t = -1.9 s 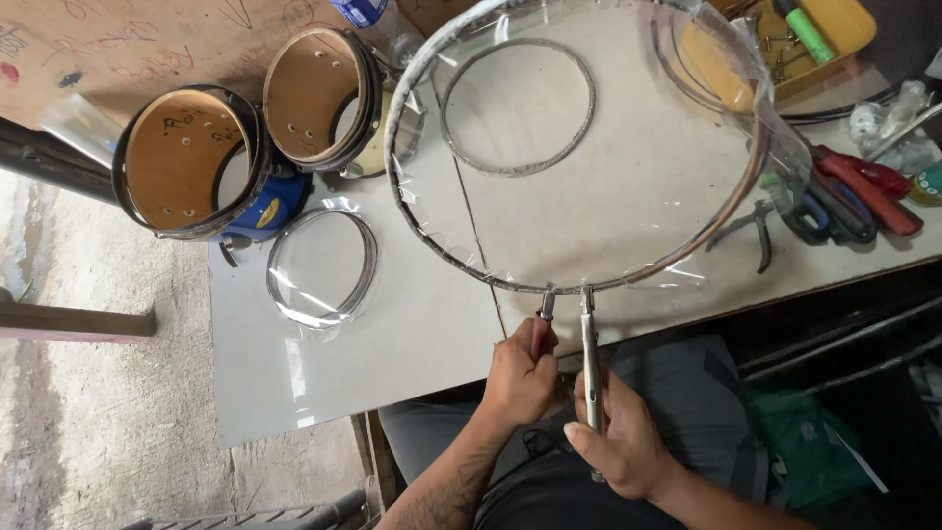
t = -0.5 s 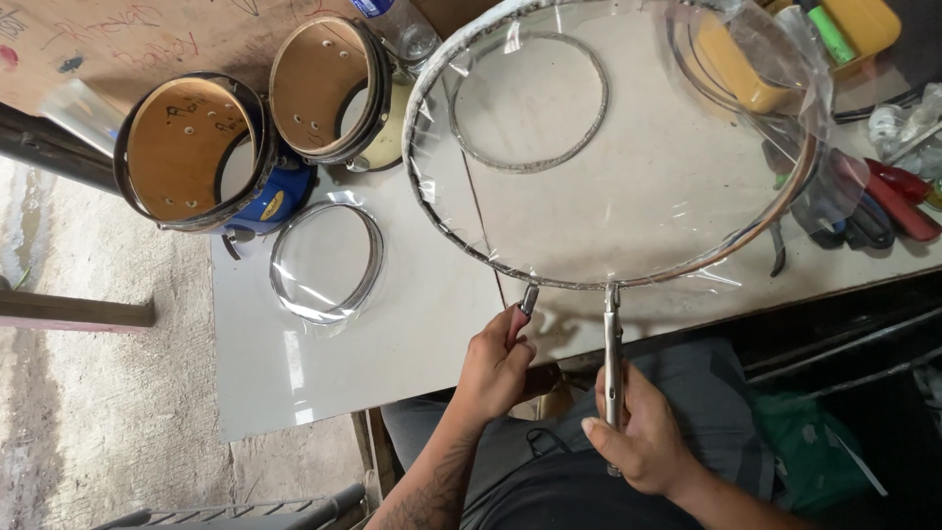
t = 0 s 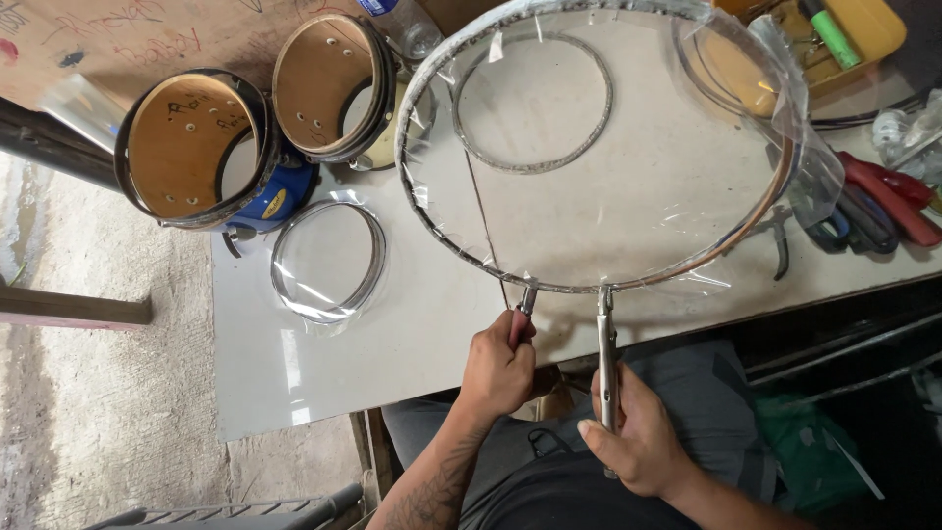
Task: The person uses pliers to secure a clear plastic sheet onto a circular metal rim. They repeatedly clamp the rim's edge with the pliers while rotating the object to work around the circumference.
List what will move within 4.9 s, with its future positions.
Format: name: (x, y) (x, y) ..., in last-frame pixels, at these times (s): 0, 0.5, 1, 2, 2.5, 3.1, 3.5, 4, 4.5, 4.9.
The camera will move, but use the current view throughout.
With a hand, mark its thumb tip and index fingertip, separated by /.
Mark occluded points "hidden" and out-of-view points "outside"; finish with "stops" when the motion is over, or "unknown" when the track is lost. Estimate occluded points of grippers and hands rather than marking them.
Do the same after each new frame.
metal rim with clear plastic sheet: (598, 141) (568, 180) (596, 192) (605, 193) (605, 193) (605, 193) (611, 229) (620, 270) (621, 272) (632, 273)
red-handled slip-joint pliers: (520, 321) (484, 324) (449, 327) (439, 331) stops
silver locking pliers: (606, 375) (599, 363) (594, 340) (539, 292) (479, 287) (482, 294) stops
left hand: (515, 348)/(524, 348) (500, 333)/(480, 317) (448, 348)/(455, 314) (543, 329)/(549, 329) (510, 324)/(493, 304) (580, 350)/(573, 334) (602, 392)/(601, 387) (618, 361)/(615, 391) (613, 368)/(613, 393) (632, 371)/(629, 395)
right hand: (583, 424)/(601, 410) (585, 397)/(591, 390) (580, 361)/(600, 378) (551, 408)/(539, 369) (692, 399)/(696, 367) (721, 258)/(724, 258) (688, 294)/(691, 315) (658, 363)/(659, 381) (661, 363)/(665, 384) (665, 365)/(642, 367)

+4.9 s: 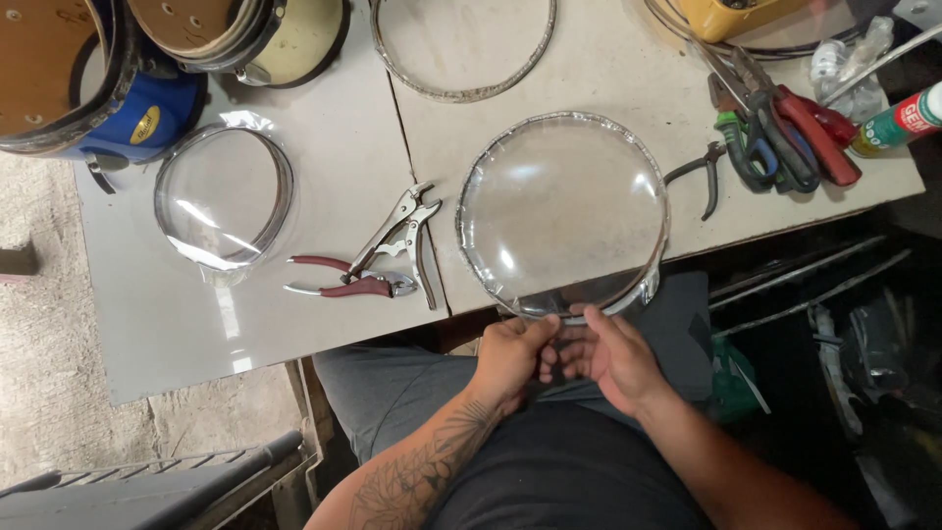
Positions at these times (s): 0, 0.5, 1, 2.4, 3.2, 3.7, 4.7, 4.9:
metal rim with clear plastic sheet: (562, 216) (564, 213) (562, 207) (565, 207) (561, 199) (561, 203) (562, 184) (562, 189)
silver locking pliers: (399, 240) (399, 240) (399, 240) (406, 229) (434, 350) (518, 346) (465, 351) (472, 360)
left hand: (556, 318)/(552, 341) (530, 325)/(535, 286) (540, 295)/(528, 298) (375, 248)/(374, 227) (427, 398)/(474, 347) (508, 402)/(533, 346) (471, 432)/(499, 370) (469, 435)/(491, 328)
right hand: (589, 310)/(568, 312) (571, 341)/(572, 306) (567, 313)/(570, 303) (553, 297)/(547, 325) (557, 289)/(553, 308) (558, 294)/(559, 317) (539, 313)/(552, 278) (532, 297)/(534, 282)

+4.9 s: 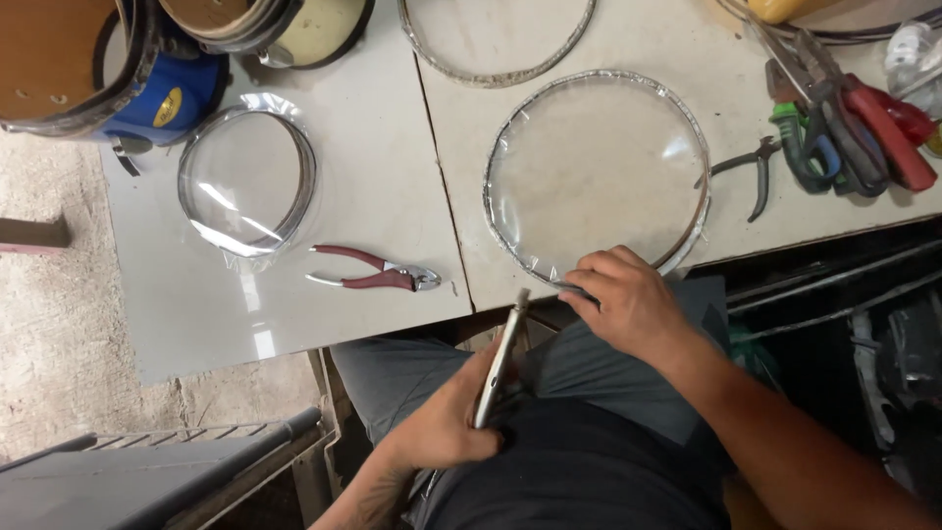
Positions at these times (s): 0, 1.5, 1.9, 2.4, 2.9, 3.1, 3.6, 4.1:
metal rim with clear plastic sheet: (598, 181) (607, 190) (608, 189) (610, 189) (618, 188) (620, 187) (616, 164) (547, 81)
silver locking pliers: (500, 362) (541, 342) (544, 341) (548, 339) (553, 337) (554, 339) (559, 335) (559, 319)
left hand: (494, 436)/(519, 328) (525, 408)/(557, 359) (526, 406)/(537, 379) (533, 405)/(522, 389) (540, 393)/(532, 386) (542, 388)/(538, 389) (549, 387)/(552, 387) (574, 351)/(573, 348)
right hand: (561, 295)/(564, 279) (575, 280)/(577, 268) (573, 281)/(577, 265) (575, 283)/(587, 270) (577, 282)/(589, 268) (580, 281)/(588, 266) (618, 325)/(624, 322) (548, 419)/(565, 301)

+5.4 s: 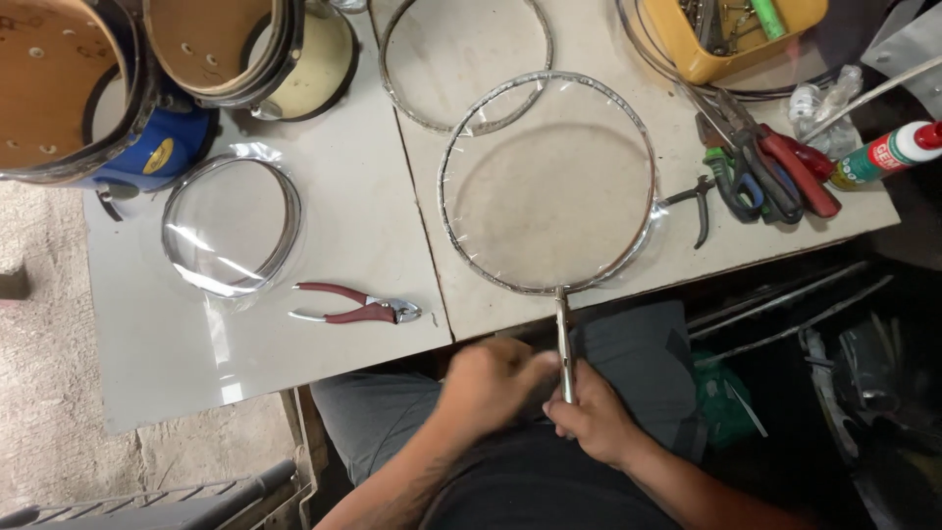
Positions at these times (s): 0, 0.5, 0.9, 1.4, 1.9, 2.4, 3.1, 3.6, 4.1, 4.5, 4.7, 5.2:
metal rim with clear plastic sheet: (548, 183) (539, 187) (537, 189) (523, 85) (477, 47) (479, 55) (488, 59) (498, 50) (479, 61) (490, 68) (488, 59) (498, 65)
red-handled slip-joint pliers: (356, 306) (359, 308) (365, 310) (388, 313) (441, 292) (441, 293) (440, 293) (448, 286) (447, 287) (451, 288) (453, 288) (445, 286)
silver locking pliers: (565, 353) (578, 363) (580, 364) (588, 349) (590, 360) (586, 366) (573, 371) (573, 359) stops
left hand: (554, 359)/(530, 368) (360, 338)/(351, 294) (347, 315)/(354, 291) (411, 332)/(394, 354) (436, 304)/(438, 317) (437, 295)/(451, 293) (430, 302)/(442, 292) (453, 296)/(442, 300) (435, 296)/(453, 262) (443, 301)/(444, 293) (452, 300)/(465, 254) (439, 290)/(453, 277)
right hand: (548, 406)/(546, 379) (562, 406)/(568, 390) (569, 413)/(572, 398) (581, 413)/(572, 384) (595, 440)/(575, 398) (590, 447)/(570, 407) (575, 449)/(561, 414) (573, 433)/(557, 402) (567, 442)/(555, 412) (569, 437)/(559, 413) (555, 438)/(552, 411) (565, 438)/(559, 413)

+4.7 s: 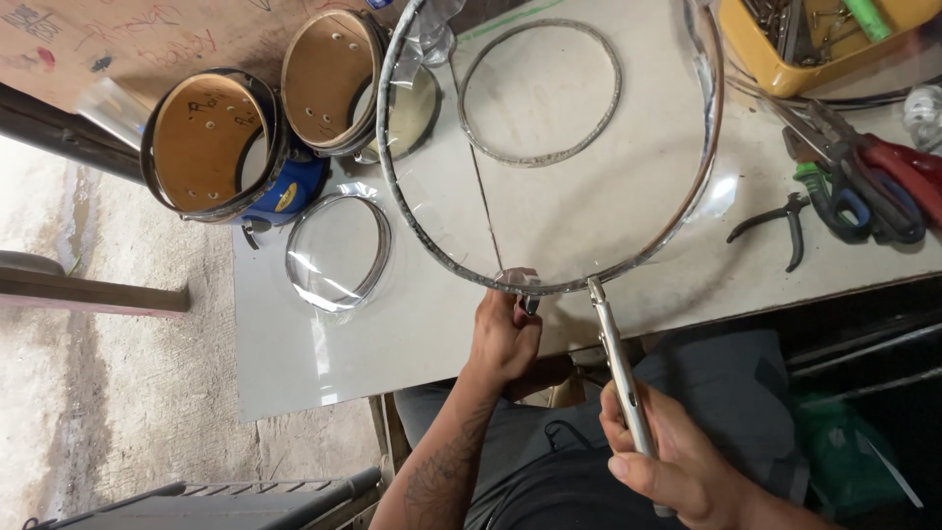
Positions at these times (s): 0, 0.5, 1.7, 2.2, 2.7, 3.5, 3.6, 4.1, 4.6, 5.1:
metal rim with clear plastic sheet: (549, 103) (558, 108) (575, 109) (573, 106) (598, 101) (596, 99) (608, 97) (620, 94) (621, 97) (607, 103)
red-handled slip-joint pliers: (523, 309) (515, 307) (534, 308) (542, 305) (554, 302) (561, 301) (567, 299) (560, 301) (551, 299) (548, 302)
left hand: (521, 320)/(533, 277) (509, 311)/(522, 299) (526, 307)/(539, 286) (543, 304)/(542, 260) (550, 313)/(557, 258) (554, 315)/(545, 313) (563, 314)/(558, 308) (555, 316)/(548, 315) (558, 314)/(564, 260) (548, 312)/(551, 312)
right hand: (616, 457)/(615, 431) (625, 457)/(622, 434) (607, 465)/(623, 444) (599, 460)/(616, 442) (600, 457)/(596, 424) (597, 452)/(594, 419) (594, 443)/(599, 420) (604, 435)/(601, 411) (603, 444)/(609, 418) (602, 449)/(608, 422)

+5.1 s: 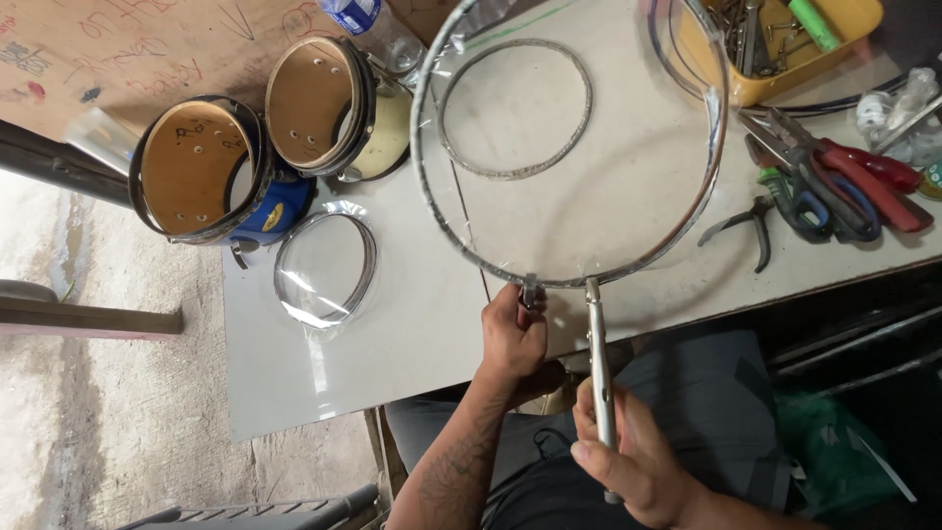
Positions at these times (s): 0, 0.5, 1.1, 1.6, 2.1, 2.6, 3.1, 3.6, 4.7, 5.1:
metal rim with clear plastic sheet: (568, 115) (564, 115) (579, 112) (578, 114) (540, 113) (579, 109) (581, 117) (596, 129) (596, 135) (589, 136)
red-handled slip-joint pliers: (527, 308) (546, 308) (554, 304) (555, 306) (556, 304) (566, 327) (566, 340) (563, 337) (562, 335) (536, 336)
left hand: (527, 317)/(529, 317) (544, 312)/(545, 262) (553, 316)/(553, 258) (566, 300)/(562, 278) (572, 295)/(545, 318) (575, 344)/(574, 315) (565, 367)/(563, 367) (560, 369)/(558, 364) (564, 366)/(564, 365) (540, 371)/(546, 353)
right hand: (577, 447)/(584, 421) (571, 458)/(573, 426) (566, 452)/(573, 423) (562, 452)/(568, 421) (562, 454)/(568, 421) (567, 445)/(592, 425) (568, 440)/(574, 388) (573, 441)/(596, 422) stops

